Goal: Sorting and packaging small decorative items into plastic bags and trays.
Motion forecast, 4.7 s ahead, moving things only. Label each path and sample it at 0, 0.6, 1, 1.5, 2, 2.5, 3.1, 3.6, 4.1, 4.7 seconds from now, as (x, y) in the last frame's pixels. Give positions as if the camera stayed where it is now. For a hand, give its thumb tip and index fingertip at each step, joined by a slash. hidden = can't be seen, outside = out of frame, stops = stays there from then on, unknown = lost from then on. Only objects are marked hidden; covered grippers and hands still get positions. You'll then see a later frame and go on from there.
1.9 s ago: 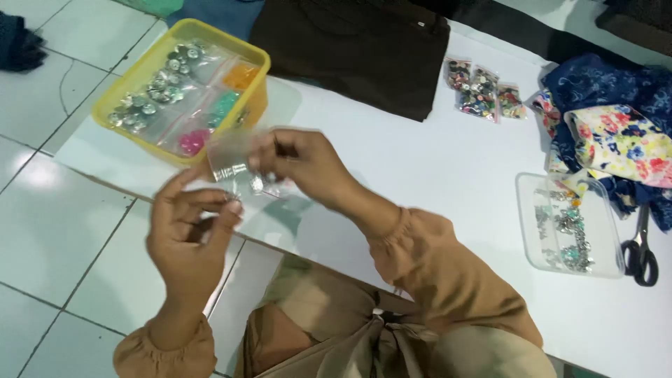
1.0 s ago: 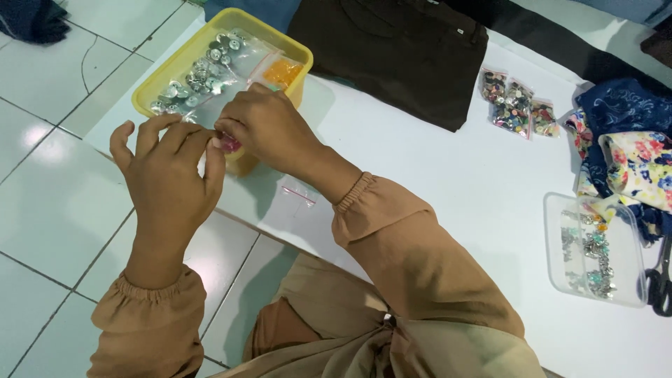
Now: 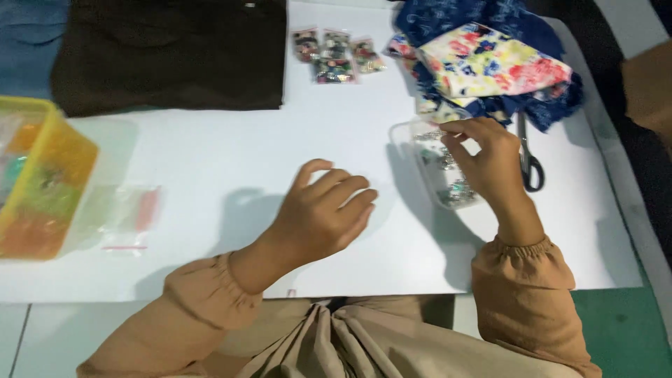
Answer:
left hand: (366, 201)/(373, 197) (423, 165)/(429, 165) (420, 160)/(425, 166) (429, 153)/(438, 156) (428, 155)/(436, 157) (417, 163)/(419, 168) (439, 197)/(438, 191) (435, 169)/(440, 165) (433, 183)/(441, 183) (439, 189)/(446, 184)
right hand: (446, 138)/(441, 128) (468, 172)/(458, 171) (456, 177)/(451, 171) (459, 164)/(451, 153) (461, 159)/(456, 156) (466, 174)/(464, 168) (465, 181)/(465, 171) (467, 175)/(461, 168) (459, 195)/(455, 185) (460, 195)/(456, 186)

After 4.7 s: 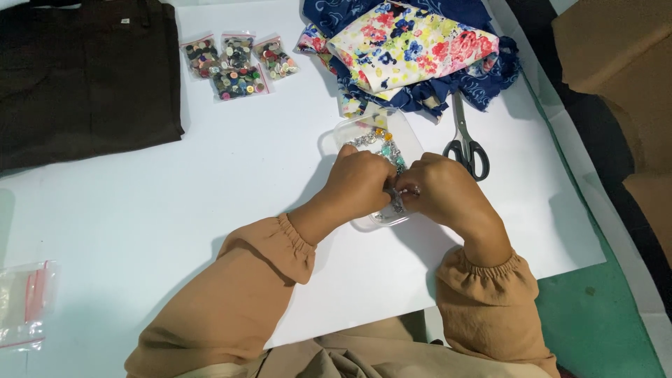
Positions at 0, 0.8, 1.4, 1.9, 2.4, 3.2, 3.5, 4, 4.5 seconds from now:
tiny silver ornaments: hidden (304, 184) (232, 168) (238, 171) (234, 176) stops
left hand: (381, 193)/(388, 185) (303, 186)/(305, 171) (223, 171)/(230, 159) (227, 176)/(232, 162) (223, 185)/(227, 161) (227, 173)/(228, 161) (290, 195)/(297, 189) (380, 200)/(384, 199) (380, 191)/(383, 193)
right hand: (404, 198)/(398, 188) (307, 190)/(305, 181) (240, 173)/(238, 159) (247, 174)/(240, 162) (251, 175)/(241, 163) (295, 159)/(286, 146) (396, 162)/(385, 152) (422, 186)/(416, 186) (404, 195)/(405, 190)

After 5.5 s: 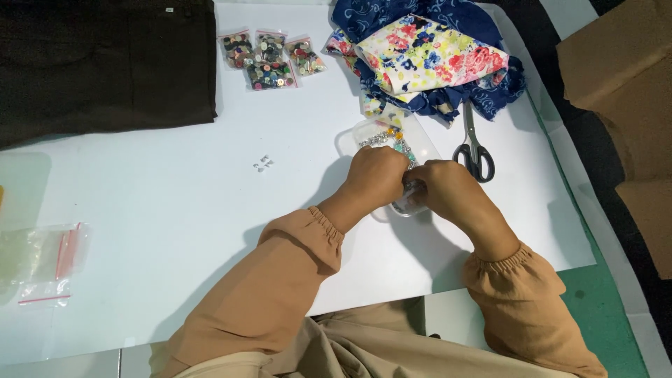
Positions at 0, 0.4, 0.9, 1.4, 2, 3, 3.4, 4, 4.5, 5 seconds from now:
tiny silver ornaments: hidden hidden hidden (409, 165) (337, 162) (267, 154) (267, 154) (267, 152) hidden hidden
left hand: (392, 172)/(393, 183) (393, 172)/(392, 184) (393, 175)/(396, 182) (397, 163)/(402, 158) (335, 168)/(335, 157) (256, 158)/(261, 152) (255, 157)/(261, 149) (256, 163)/(260, 147) (290, 167)/(296, 160) (395, 176)/(399, 171)
right hand: (416, 196)/(409, 186) (412, 183)/(407, 177) (410, 191)/(404, 184) (417, 173)/(416, 164) (339, 165)/(340, 154) (278, 156)/(271, 147) (280, 153)/(273, 146) (281, 161)/(271, 143) (340, 149)/(330, 135) (428, 168)/(416, 161)

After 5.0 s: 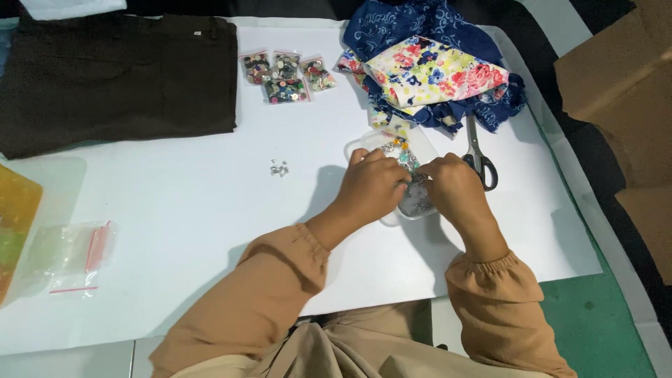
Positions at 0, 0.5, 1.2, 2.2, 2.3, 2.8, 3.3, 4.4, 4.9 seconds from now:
tiny silver ornaments: hidden hidden hidden (423, 162) (423, 160) (422, 158) (422, 157) (284, 165) (284, 164)
left hand: (401, 187)/(404, 182) (394, 180)/(400, 186) (392, 180)/(397, 189) (420, 162)/(424, 155) (419, 161)/(423, 156) (416, 159)/(420, 153) (416, 156)/(421, 149) (278, 167)/(280, 163) (274, 164)/(278, 157)
right hand: (432, 180)/(422, 173) (421, 186)/(416, 179) (419, 188)/(416, 179) (426, 165)/(428, 158) (426, 164)/(428, 158) (421, 163)/(426, 154) (428, 161)/(429, 153) (291, 168)/(286, 160) (296, 168)/(289, 161)

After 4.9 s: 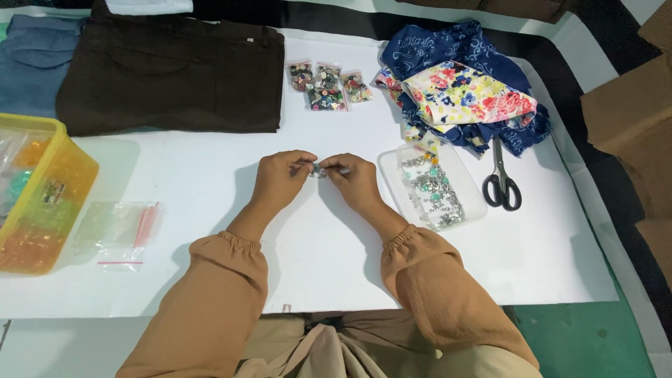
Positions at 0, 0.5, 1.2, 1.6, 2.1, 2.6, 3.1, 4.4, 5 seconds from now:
small clear zip bag with red seal: hidden hidden hidden hidden (128, 246) (136, 237) (137, 236) (244, 165) (277, 154)
left hand: (308, 166)/(313, 159) (302, 168)/(308, 159) (252, 173)/(256, 160) (137, 249)/(119, 222) (139, 256)/(120, 242) (127, 245)/(127, 238) (133, 246)/(126, 234) (243, 174)/(239, 167) (277, 151)/(269, 152)
right hand: (327, 172)/(322, 165) (328, 177)/(322, 165) (303, 183)/(291, 177) (226, 220)/(215, 220) (150, 240)/(133, 227) (149, 234)/(146, 234) (150, 227)/(148, 224) (257, 164)/(241, 155) (291, 142)/(291, 136)

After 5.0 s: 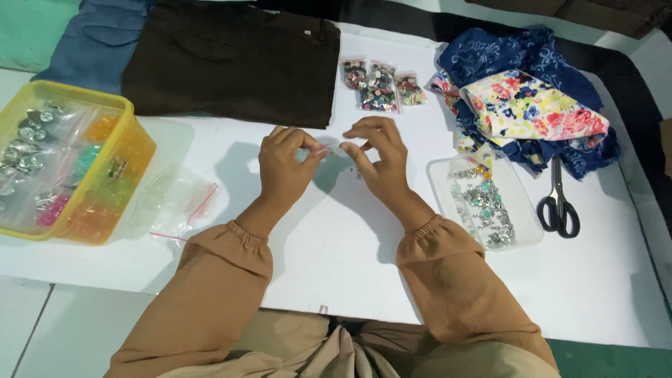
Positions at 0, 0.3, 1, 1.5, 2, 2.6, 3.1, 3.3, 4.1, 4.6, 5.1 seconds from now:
tiny silver ornaments: (356, 172) (356, 172) (356, 172) (356, 172) (362, 170) (355, 170) (354, 170) (356, 170) (359, 169) (344, 159) (347, 166)
small clear zip bag with red seal: (324, 151) (329, 155) (337, 158) (327, 153) (333, 156) (333, 158) (334, 156) (317, 140) (339, 159) (340, 164) (343, 164)
left hand: (324, 148)/(317, 149) (325, 154)/(321, 158) (336, 166)/(341, 145) (347, 165)/(326, 141) (349, 168)/(331, 144) (349, 168)/(331, 145) (349, 170)/(334, 140) (336, 151)/(317, 122) (351, 169)/(334, 139) (361, 177)/(346, 145) (358, 177)/(344, 146)
right hand: (343, 141)/(345, 134) (331, 153)/(331, 148) (334, 161)/(338, 149) (377, 142)/(374, 134) (366, 174)/(360, 159) (363, 169)/(357, 165) (362, 168)/(356, 161) (364, 169)/(359, 160) (366, 160)/(362, 157) (352, 156)/(348, 151) (359, 153)/(358, 145)

